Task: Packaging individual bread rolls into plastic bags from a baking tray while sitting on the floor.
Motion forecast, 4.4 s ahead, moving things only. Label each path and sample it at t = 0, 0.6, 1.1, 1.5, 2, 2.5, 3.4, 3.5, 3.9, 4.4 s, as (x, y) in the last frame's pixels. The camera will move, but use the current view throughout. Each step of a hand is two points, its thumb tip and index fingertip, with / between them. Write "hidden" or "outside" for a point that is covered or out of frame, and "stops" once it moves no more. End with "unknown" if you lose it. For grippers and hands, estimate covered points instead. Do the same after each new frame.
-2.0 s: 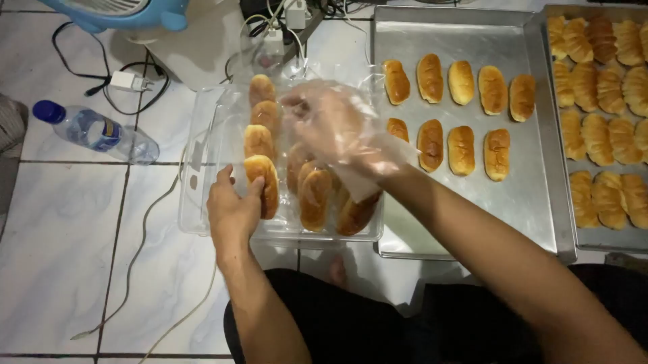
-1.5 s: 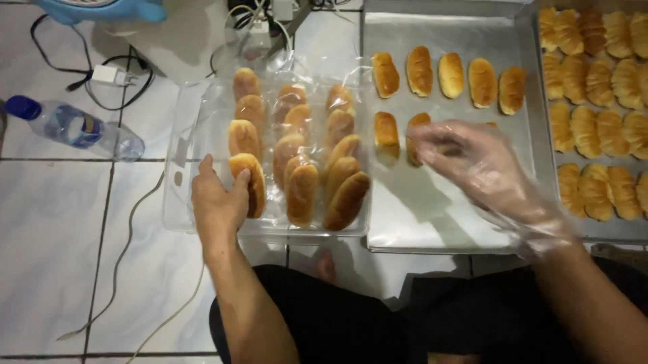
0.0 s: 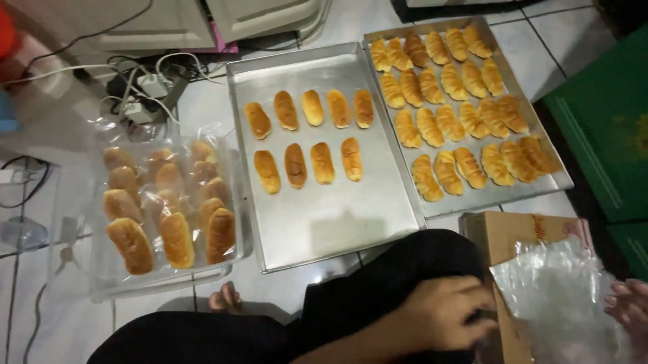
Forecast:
clear plastic bag: (555, 298) (555, 298) (560, 285) (567, 286) (565, 260) (345, 185) (292, 188) (291, 187) (288, 184) (285, 186)
left hand: (488, 326)/(490, 308) (577, 310)/(526, 277) (515, 286)/(520, 270) (519, 287)/(525, 262) (525, 272)/(522, 236) (338, 201)/(332, 173) (293, 176)/(294, 181) (292, 175)/(293, 180) (292, 178)/(292, 172) (292, 175)/(294, 173)
right hand: (646, 290)/(628, 279) (621, 318)/(610, 305) (610, 315)/(603, 305) (613, 320)/(606, 308) (628, 303)/(617, 287) (396, 176)/(393, 159) (308, 172)/(308, 167) (308, 171)/(309, 166) (305, 174)/(304, 171) (306, 174)/(305, 170)

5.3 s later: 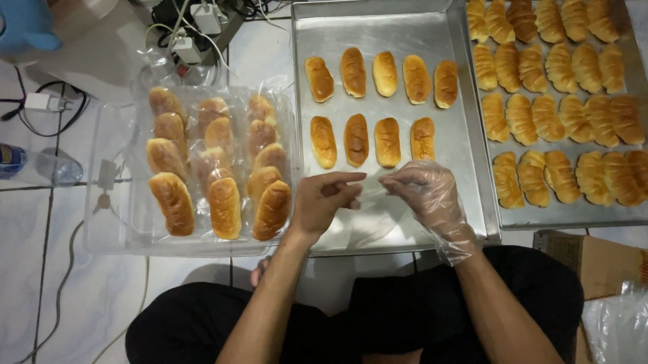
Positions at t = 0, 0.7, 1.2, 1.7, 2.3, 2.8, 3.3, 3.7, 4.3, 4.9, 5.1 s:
left hand: (361, 188)/(360, 178) (362, 186)/(359, 184) (362, 189)/(359, 186) (360, 187)/(357, 187) (358, 187)/(357, 187) (358, 187)/(356, 189) (357, 187)/(354, 190) stops

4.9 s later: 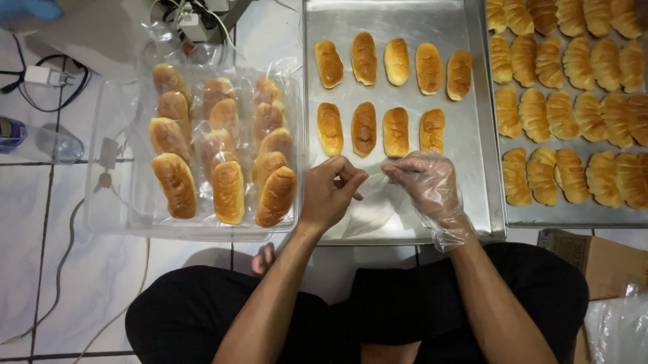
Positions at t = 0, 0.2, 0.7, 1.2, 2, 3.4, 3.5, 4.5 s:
clear plastic bag: (375, 199) (374, 200) (376, 198) (371, 188) (370, 185) (386, 190) (386, 190) (381, 203)
left hand: (364, 175)/(359, 180) (365, 175)/(358, 181) (367, 177)/(359, 180) (354, 162)/(347, 165) (349, 157)/(343, 160) (372, 175)/(358, 178) (373, 175)/(359, 179) (373, 180)/(362, 182)
right hand: (384, 174)/(384, 169) (384, 174)/(385, 170) (383, 172)/(384, 169) (377, 204)/(375, 193) (385, 215)/(382, 208) (405, 170)/(418, 136) (394, 180)/(404, 154) (381, 177)/(390, 156)

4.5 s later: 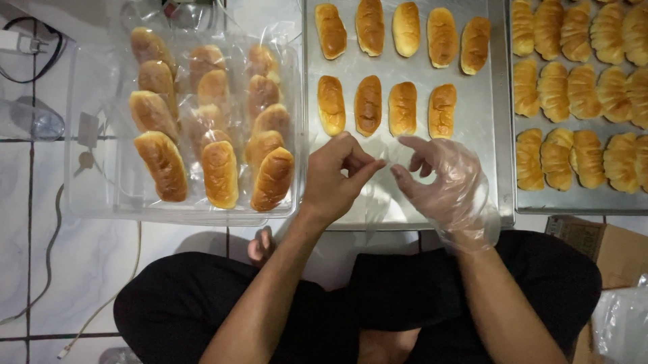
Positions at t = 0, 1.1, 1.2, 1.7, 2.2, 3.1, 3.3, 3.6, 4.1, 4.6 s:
left hand: (381, 162)/(369, 164) (385, 169)/(379, 167) (386, 171)/(379, 167) (387, 170)/(383, 165) (392, 172)/(397, 155) (382, 189)/(385, 167) (381, 191)/(385, 167) (378, 189)/(385, 167) (381, 190)/(388, 170) (384, 192)/(386, 170)
right hand: (391, 160)/(402, 138) (377, 173)/(390, 157) (372, 186)/(391, 167) (366, 197)/(388, 161) (384, 194)/(384, 163) (411, 182)/(372, 173) (419, 182)/(368, 176) (434, 176)/(381, 177) (410, 190)/(380, 182) (410, 185)/(369, 184)

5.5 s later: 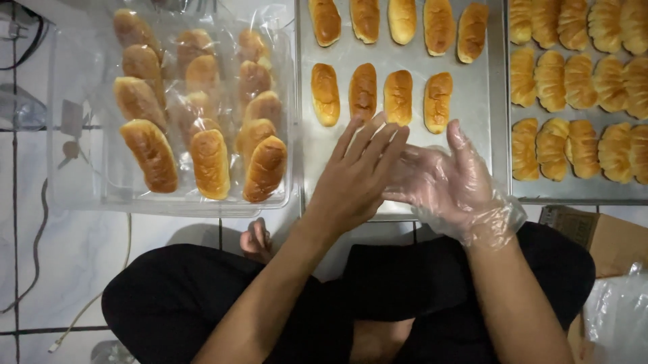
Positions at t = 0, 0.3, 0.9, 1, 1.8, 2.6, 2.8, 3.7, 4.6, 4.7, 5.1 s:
clear plastic bag: (385, 170) (384, 174) (383, 182) (382, 183) (374, 145) (355, 148) (355, 146) stops
left hand: (378, 174)/(408, 127) (370, 183)/(391, 146) (385, 193)/(394, 164) (385, 192)/(394, 167) (339, 123)/(321, 78) (317, 121)/(311, 125) (311, 121)/(307, 124) (300, 106)/(300, 120) (306, 113)/(289, 102) (313, 114)/(288, 90) (401, 190)/(411, 141)
right hand: (461, 121)/(396, 144) (455, 132)/(379, 157) (403, 201)/(389, 187) (390, 204)/(392, 200) (525, 195)/(450, 168) (499, 226)/(403, 180) (493, 222)/(400, 177) (487, 230)/(397, 173) (465, 213)/(391, 166) (458, 205)/(384, 164) (370, 228)/(372, 168)

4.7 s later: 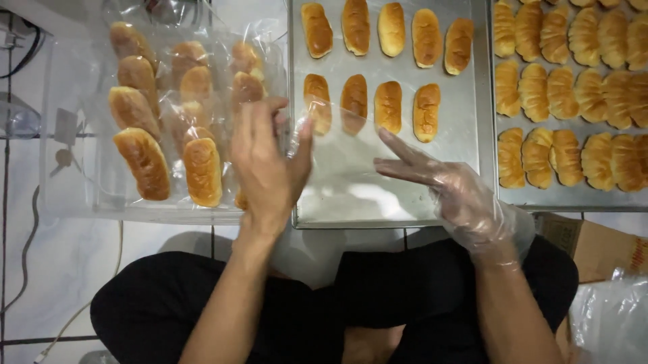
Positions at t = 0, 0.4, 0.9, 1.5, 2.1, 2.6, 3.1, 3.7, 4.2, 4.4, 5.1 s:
clear plastic bag: (349, 147) (347, 149) (344, 154) (340, 161) (341, 162) (338, 165) stops
left hand: (310, 121)/(286, 98) (395, 196)/(404, 149) (384, 159)/(398, 153) (391, 166)/(395, 163) (386, 164)/(390, 158) (383, 166)/(390, 162) (379, 170)/(391, 161) (375, 172)/(390, 163) (377, 177)/(386, 163) (384, 181)/(386, 164) (383, 173)/(382, 165)
right hand: (446, 208)/(378, 169) (364, 232)/(367, 175) (350, 253)/(362, 195) (353, 246)/(371, 205) (351, 237)/(357, 189) (347, 236)/(361, 191) (347, 236)/(366, 196) (345, 238)/(360, 198) (344, 237)/(354, 193) (345, 238)/(353, 193) (349, 236)/(360, 197)

